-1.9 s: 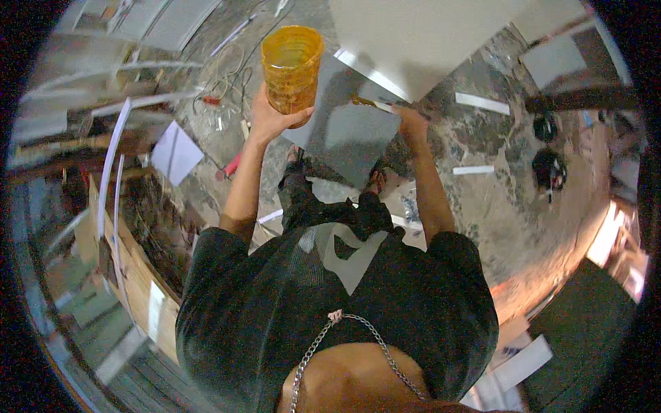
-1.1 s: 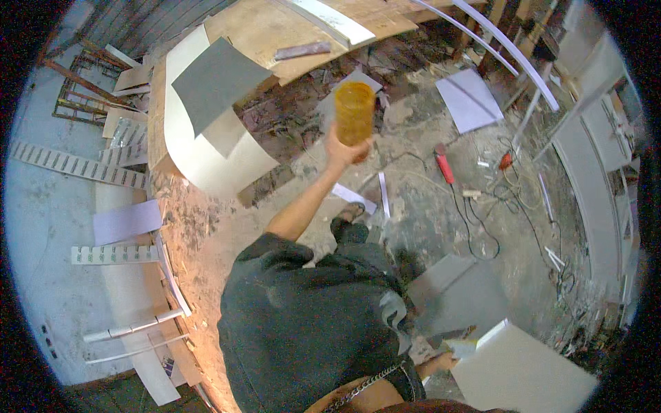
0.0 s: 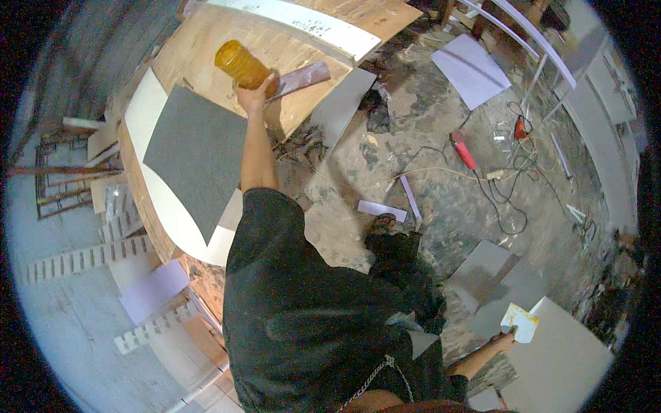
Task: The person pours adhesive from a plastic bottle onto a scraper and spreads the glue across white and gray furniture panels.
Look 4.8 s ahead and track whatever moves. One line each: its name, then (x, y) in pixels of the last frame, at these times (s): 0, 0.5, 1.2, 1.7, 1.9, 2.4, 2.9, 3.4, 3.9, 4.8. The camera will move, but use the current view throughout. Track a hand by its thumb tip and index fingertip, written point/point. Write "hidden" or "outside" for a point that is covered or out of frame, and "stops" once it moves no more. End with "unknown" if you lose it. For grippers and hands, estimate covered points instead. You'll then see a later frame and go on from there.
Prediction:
amber plastic glue container: (244, 66) (291, 93) hidden hidden hidden hidden hidden hidden hidden hidden
white flat glue scraper: (519, 323) (504, 361) (520, 326) (517, 328) (518, 328) (510, 323) (508, 330) (502, 323) (515, 325) (503, 327)
gray laminate sheet: (498, 287) (498, 287) (504, 285) (507, 284) (510, 285) (504, 273) (506, 274) stops
left hand: (272, 74)/(238, 74) (404, 159)/(397, 137) (516, 295)/(538, 288) (521, 296)/(539, 295) (519, 303)/(533, 304) (490, 302)/(492, 319) stops
right hand: (519, 325)/(516, 328) (500, 365)/(500, 362) (508, 336)/(520, 331) (507, 332)/(519, 334) (507, 333)/(520, 334) (503, 328)/(509, 328) (498, 336)/(508, 336) (495, 328)/(502, 327) (507, 327)/(514, 330) (494, 330)/(504, 332)

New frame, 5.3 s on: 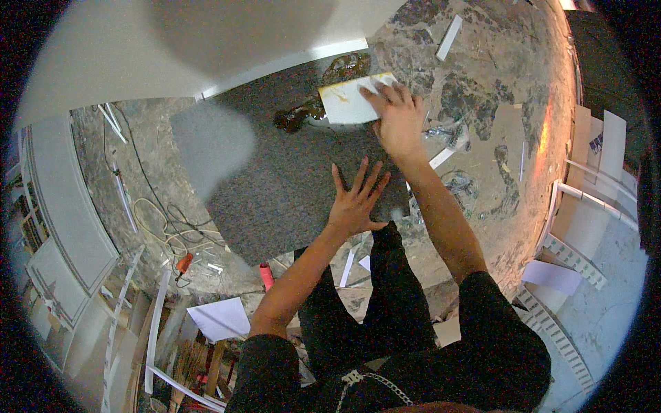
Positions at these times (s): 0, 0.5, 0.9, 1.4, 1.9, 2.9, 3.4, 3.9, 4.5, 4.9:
white flat glue scraper: (354, 99) (369, 72) (371, 87) (365, 69) (367, 84) (360, 70) (370, 136) (347, 61) (352, 75) (344, 59)
right hand: (376, 115)/(365, 85) (393, 88)/(380, 62) (395, 109)/(384, 78) (389, 82)/(375, 60) (393, 100)/(379, 75) (383, 89)/(372, 61) (399, 144)/(380, 119) (383, 76)/(360, 50) (385, 88)/(364, 65) (381, 76)/(364, 52)

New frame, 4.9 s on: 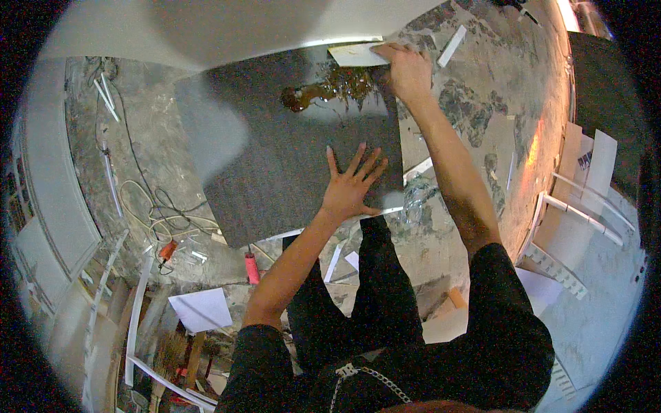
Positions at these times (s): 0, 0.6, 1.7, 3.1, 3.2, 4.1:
white flat glue scraper: (358, 55) (375, 100) (389, 178) (412, 262) (427, 254) (338, 83)
gray laminate sheet: (292, 142) (292, 142) (303, 156) (302, 164) (303, 161) (296, 145)
right hand: (391, 75)/(378, 50) (411, 115)/(390, 92) (417, 192)/(402, 172) (426, 272)/(417, 258) (435, 267)/(429, 253) (381, 103)/(354, 72)

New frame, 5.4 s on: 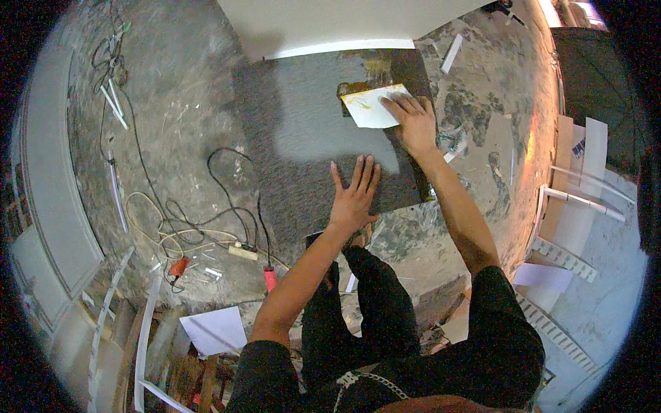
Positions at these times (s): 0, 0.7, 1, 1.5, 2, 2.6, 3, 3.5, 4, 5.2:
white flat glue scraper: (374, 106) (364, 61) (349, 145) (384, 56) (382, 80) (409, 172) (417, 231) (410, 139) (335, 71) (349, 59)
gray laminate sheet: (336, 139) (334, 135) (334, 138) (338, 138) (337, 136) (339, 141) (354, 150) (344, 143) (342, 138) (340, 135)
left hand: (375, 219)/(375, 166) (376, 219)/(376, 166) (375, 219)/(371, 173) (376, 218)/(378, 166) (379, 219)/(377, 165) (373, 213)/(362, 163) (370, 212)/(363, 162) (368, 207)/(338, 158) (277, 156)/(251, 148) (271, 150)/(259, 140)
right hand: (398, 119)/(384, 95) (390, 77)/(377, 55) (380, 147)/(361, 126) (413, 75)/(400, 52) (416, 93)/(400, 76) (441, 185)/(427, 168) (442, 234)/(431, 224) (436, 165)/(421, 137) (370, 80)/(344, 59) (382, 77)/(366, 56)

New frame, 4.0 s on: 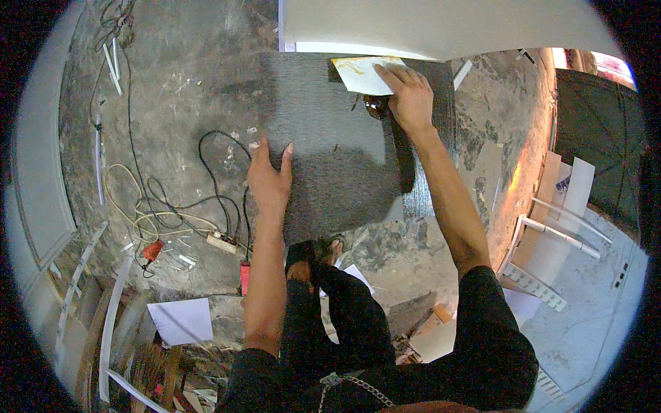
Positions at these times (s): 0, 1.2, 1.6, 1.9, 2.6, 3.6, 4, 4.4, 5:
white flat glue scraper: (366, 74) (378, 65) (385, 102) (396, 160) (407, 253) (345, 69) (349, 163) (350, 70) (340, 75)
left hand: (288, 149)/(261, 135) (284, 141)/(271, 128) (284, 139)/(268, 130) (284, 136)/(262, 128) (286, 134)/(262, 124) (298, 140)/(288, 131) (289, 140)/(286, 134) stops
right hand: (398, 90)/(379, 65) (407, 90)/(396, 66) (417, 121)/(400, 99) (421, 176)/(408, 157) (425, 262)/(412, 248) (372, 88)/(356, 62) (370, 180)/(352, 151) (377, 93)/(362, 64) (366, 89)/(351, 65)

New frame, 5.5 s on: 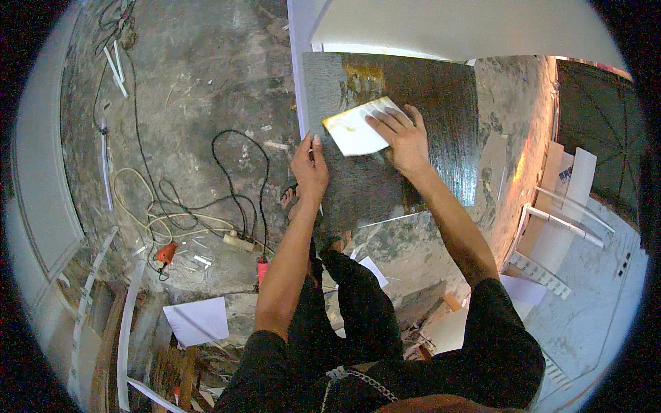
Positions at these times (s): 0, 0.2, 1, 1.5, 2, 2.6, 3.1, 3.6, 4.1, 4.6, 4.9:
white flat glue scraper: (360, 127) (391, 78) (401, 158) (400, 252) (381, 101) (343, 68) (340, 79) (342, 68) (349, 110) (363, 63) (340, 80)
left hand: (318, 139)/(312, 133) (320, 138)/(312, 133) (320, 135)/(313, 129) (316, 130)/(301, 119) (325, 141)/(318, 133) (327, 139)/(324, 137) (322, 139)/(319, 133) (326, 138)/(324, 135) (325, 138)/(322, 134) (327, 136)/(324, 133) (329, 138)/(324, 128)
right hand: (395, 136)/(374, 112) (419, 101)/(404, 75) (430, 175)/(416, 155) (421, 258)/(411, 248) (408, 130)/(395, 103) (372, 89)/(354, 62) (374, 101)/(354, 74) (369, 88)/(353, 64) (372, 135)/(357, 106) (390, 88)/(379, 63) (374, 95)/(357, 73)

